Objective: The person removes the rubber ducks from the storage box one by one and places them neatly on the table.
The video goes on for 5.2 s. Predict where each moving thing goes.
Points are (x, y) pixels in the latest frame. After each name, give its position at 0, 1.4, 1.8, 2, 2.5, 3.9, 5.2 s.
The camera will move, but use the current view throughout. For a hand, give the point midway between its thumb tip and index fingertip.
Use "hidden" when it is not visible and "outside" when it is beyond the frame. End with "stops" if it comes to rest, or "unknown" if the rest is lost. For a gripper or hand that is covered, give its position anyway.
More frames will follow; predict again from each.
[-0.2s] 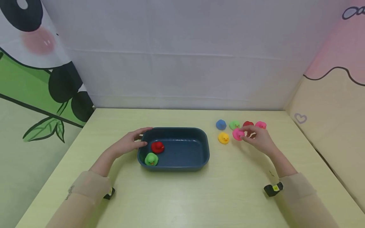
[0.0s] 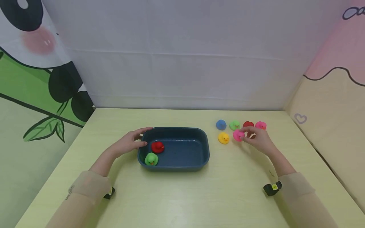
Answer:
right hand: (235, 135) (235, 135) (233, 132) (230, 130) (215, 130) (160, 147) (146, 155)

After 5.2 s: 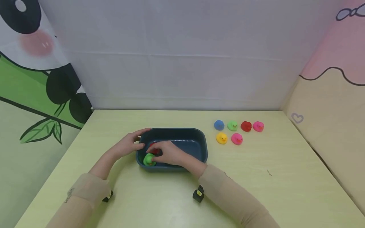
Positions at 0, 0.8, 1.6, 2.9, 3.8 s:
green rubber duck: (149, 160) (149, 161) (155, 157) (172, 148) (195, 135)
right hand: (145, 156) (143, 160) (149, 155) (168, 145) (194, 132)

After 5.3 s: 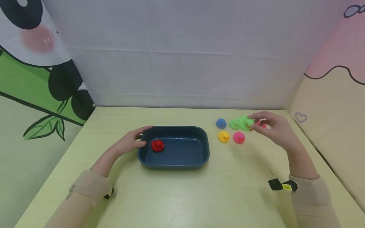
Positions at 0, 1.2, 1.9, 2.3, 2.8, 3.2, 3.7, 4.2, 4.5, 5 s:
green rubber duck: (246, 123) (255, 135) (253, 138) stops
right hand: (245, 122) (252, 134) (250, 136) (249, 136) (251, 135) (252, 130) (248, 123) (236, 118) (227, 117) (208, 121)

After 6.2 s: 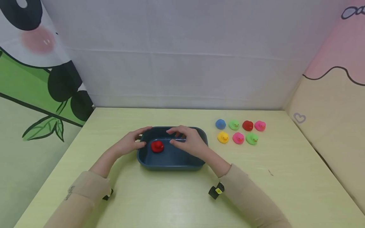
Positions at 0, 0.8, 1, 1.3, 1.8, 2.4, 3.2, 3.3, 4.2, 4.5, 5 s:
red rubber duck: (157, 147) (157, 147) (157, 147) (157, 147) (160, 149) (162, 151) (167, 148) (168, 147) (185, 136) (192, 134) (208, 131)
right hand: (164, 137) (156, 145) (155, 147) (155, 147) (158, 148) (158, 150) (164, 147) (165, 146) (184, 137) (191, 135) (208, 132)

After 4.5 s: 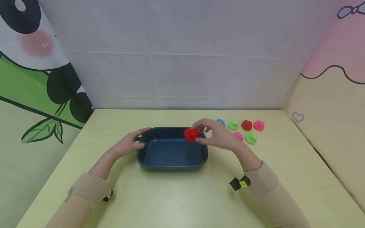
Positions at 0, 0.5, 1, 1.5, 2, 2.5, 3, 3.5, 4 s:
red rubber duck: (191, 134) (207, 131) (226, 128) (243, 126) (260, 124) (267, 128) (267, 134) (265, 138) (265, 139)
right hand: (190, 135) (206, 132) (225, 130) (242, 128) (258, 126) (264, 129) (264, 133) (261, 137) (261, 138)

